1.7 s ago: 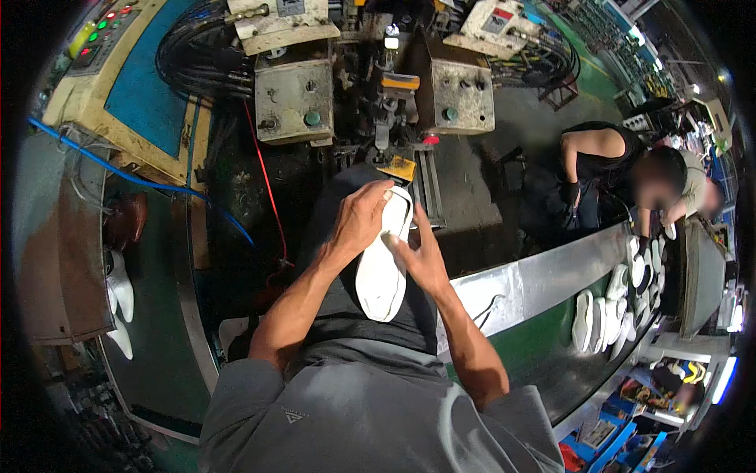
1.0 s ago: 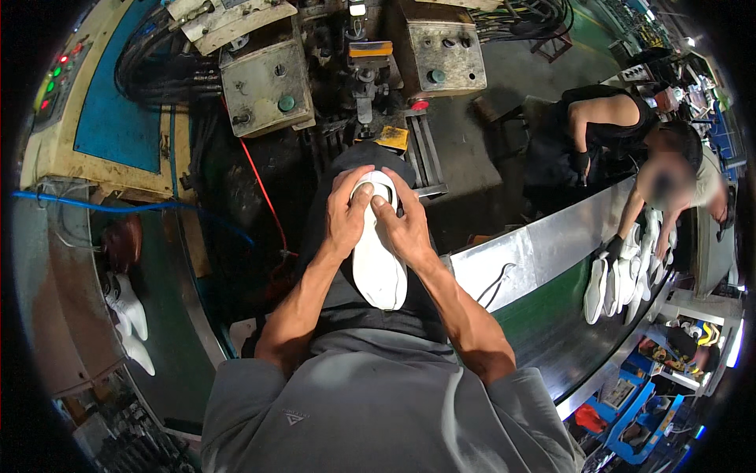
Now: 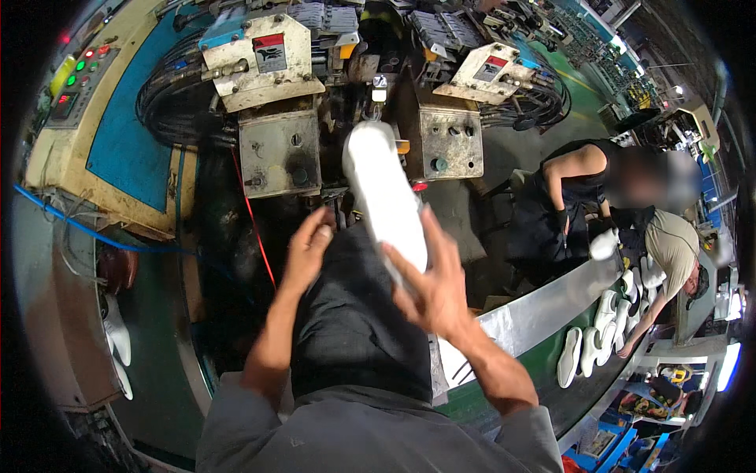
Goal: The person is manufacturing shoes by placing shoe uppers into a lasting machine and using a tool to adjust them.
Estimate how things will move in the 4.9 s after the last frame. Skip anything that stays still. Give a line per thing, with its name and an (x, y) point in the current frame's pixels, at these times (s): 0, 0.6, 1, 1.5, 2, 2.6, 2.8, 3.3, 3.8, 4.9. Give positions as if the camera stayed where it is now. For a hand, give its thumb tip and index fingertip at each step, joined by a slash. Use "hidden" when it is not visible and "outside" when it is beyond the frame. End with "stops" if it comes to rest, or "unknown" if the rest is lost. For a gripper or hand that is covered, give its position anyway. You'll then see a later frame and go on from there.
white shoe on a last: (385, 203) (384, 85) (388, 91) (391, 56) (389, 31) (407, 48) stops
left hand: (332, 232)/(333, 215) (351, 263)/(349, 245) (352, 263)/(350, 247) (349, 264)/(348, 245) (345, 265)/(346, 247) (348, 260)/(343, 235) stops
right hand: (404, 286)/(382, 245) (382, 152)/(375, 109) (381, 156)/(377, 113) (376, 103)/(375, 75) (370, 63)/(369, 36) (371, 196)/(376, 168) (366, 261)/(374, 239) (365, 256)/(373, 236) (365, 255)/(373, 236) (372, 257)/(378, 238)

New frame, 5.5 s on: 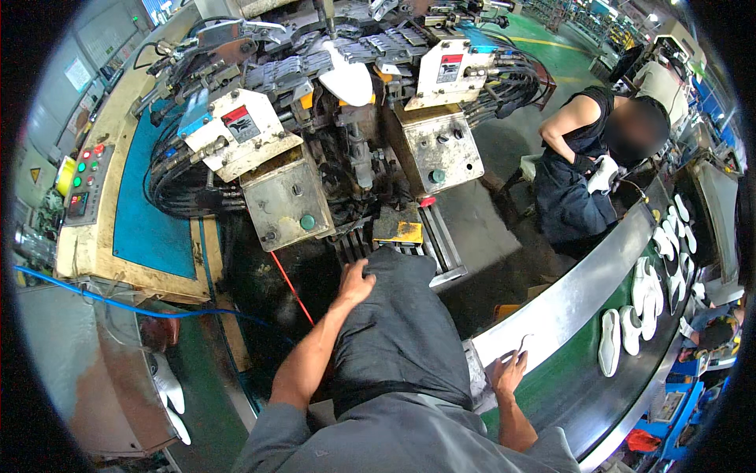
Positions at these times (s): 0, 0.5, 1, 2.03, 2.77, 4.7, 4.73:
white shoe on a last: (345, 76) (345, 76) (379, 129) (395, 328) (388, 333) (398, 334) (392, 335)
metal lasting pliers: (519, 352) (521, 348) (496, 295) (425, 289) (402, 283) (416, 322) (411, 319)
left hand: (372, 274)/(364, 257) (334, 139)/(320, 133) (354, 128)/(354, 122) (408, 335)/(377, 303) (395, 332)/(382, 301) (411, 345)/(383, 302) (412, 345)/(383, 302)
right hand: (497, 361)/(518, 349) (512, 351)/(512, 348) (463, 313)/(461, 302) (447, 295)/(452, 286) (426, 289)/(428, 280) (438, 323)/(435, 311) (444, 325)/(439, 313)

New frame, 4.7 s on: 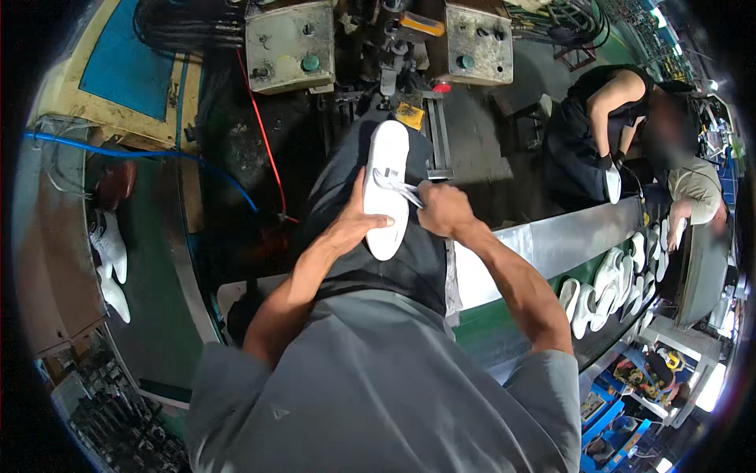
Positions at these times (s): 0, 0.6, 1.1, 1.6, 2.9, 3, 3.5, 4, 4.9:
white shoe on a last: (386, 190) (293, 186) (137, 294) (153, 316) stops
metal lasting pliers: (402, 189) (429, 152) (481, 198) (477, 272) (480, 265) stops
white shoe on a last: (568, 302) (568, 302) (568, 302) (568, 302) (437, 216) (414, 210) (395, 216) (400, 218) (395, 200)
left hand: (392, 223)/(369, 166) (327, 214)/(326, 165) (175, 315)/(151, 296) (331, 162)/(335, 141) (462, 152)/(467, 140) (429, 145)/(433, 134) (383, 160)/(390, 142) (411, 172)/(403, 145) (369, 144)/(371, 135)
right hand: (431, 211)/(428, 196) (421, 175)/(424, 166) (464, 205)/(465, 210) (486, 272)/(494, 271) (434, 241)/(459, 204) (414, 224)/(448, 183) (395, 188)/(422, 148) (419, 181)/(423, 164) (408, 269)/(389, 234)

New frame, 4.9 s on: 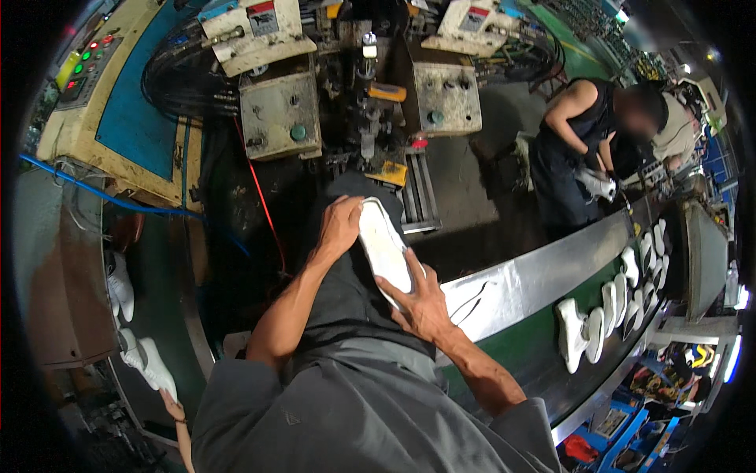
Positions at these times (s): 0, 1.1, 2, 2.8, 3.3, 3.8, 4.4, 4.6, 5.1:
white shoe on a last: (384, 252) (378, 43) (381, 35) outside (384, 7) stops
white shoe on a last: (572, 333) (572, 333) (572, 333) (572, 333) (572, 333) (572, 333) (555, 327) (537, 349) (474, 286)
left hand: (358, 204)/(360, 196) (351, 206)/(347, 190) (349, 204)/(346, 189) (347, 206)/(347, 189) (344, 204)/(344, 188) (333, 190)/(336, 176) (276, 209)/(278, 197) (363, 215)/(363, 201) (472, 232)/(481, 218)
right hand: (400, 312)/(380, 282) (376, 95)/(369, 56) (375, 84)/(370, 52) (361, 19)/outside (414, 177)/(416, 150) (485, 420)/(489, 426) (538, 341)/(559, 333) (520, 349)/(538, 355) (455, 303)/(472, 281)

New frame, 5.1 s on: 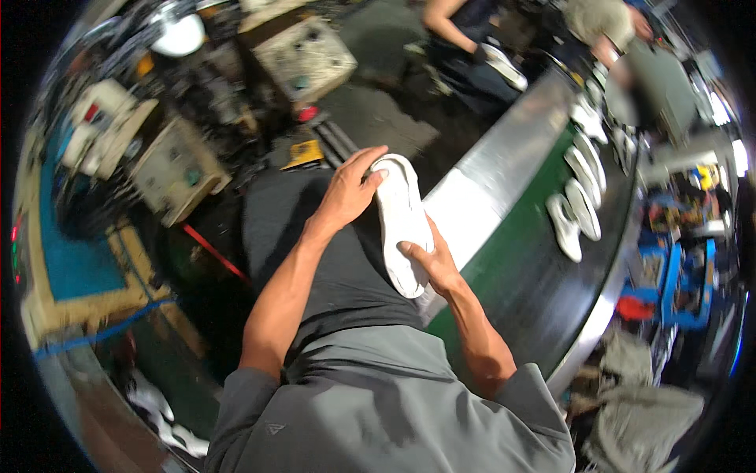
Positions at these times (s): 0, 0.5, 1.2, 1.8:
white shoe on a last: (402, 225) (308, 252) (316, 227) (316, 217)
left hand: (376, 171)/(379, 151) (268, 208)/(270, 196) (281, 195)/(281, 181) (268, 187)/(272, 179)
right hand: (404, 248)/(415, 215) (321, 264)/(318, 226) (344, 280)/(317, 254) (344, 270)/(323, 241)

